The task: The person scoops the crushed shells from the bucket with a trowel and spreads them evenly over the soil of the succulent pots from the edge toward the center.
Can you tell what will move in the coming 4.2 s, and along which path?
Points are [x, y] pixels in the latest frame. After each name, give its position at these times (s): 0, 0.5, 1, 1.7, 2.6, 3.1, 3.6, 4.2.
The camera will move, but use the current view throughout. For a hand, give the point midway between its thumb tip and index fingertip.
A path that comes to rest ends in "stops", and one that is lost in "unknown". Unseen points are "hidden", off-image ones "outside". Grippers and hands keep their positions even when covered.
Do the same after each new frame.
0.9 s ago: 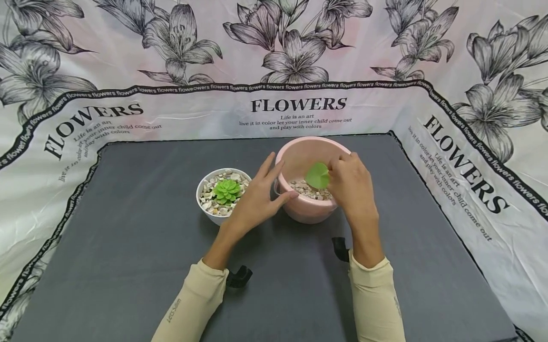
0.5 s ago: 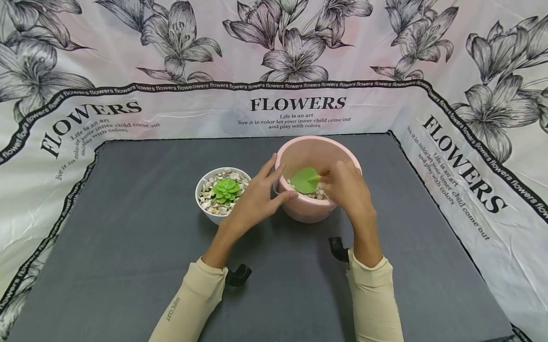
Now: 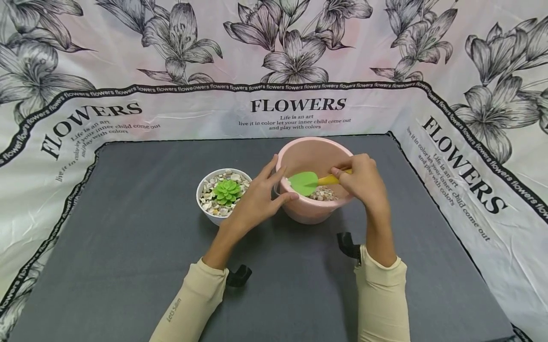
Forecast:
green trowel with yellow handle: [318, 181] [330, 173] [341, 169] [323, 170] [261, 177] [242, 176] [254, 164] [317, 187]
left hand: [296, 180] [294, 178] [290, 175] [264, 174] [217, 189] [217, 194] [217, 194] [221, 197]
right hand: [335, 170] [356, 163] [371, 160] [355, 158] [285, 162] [257, 168] [276, 159] [333, 173]

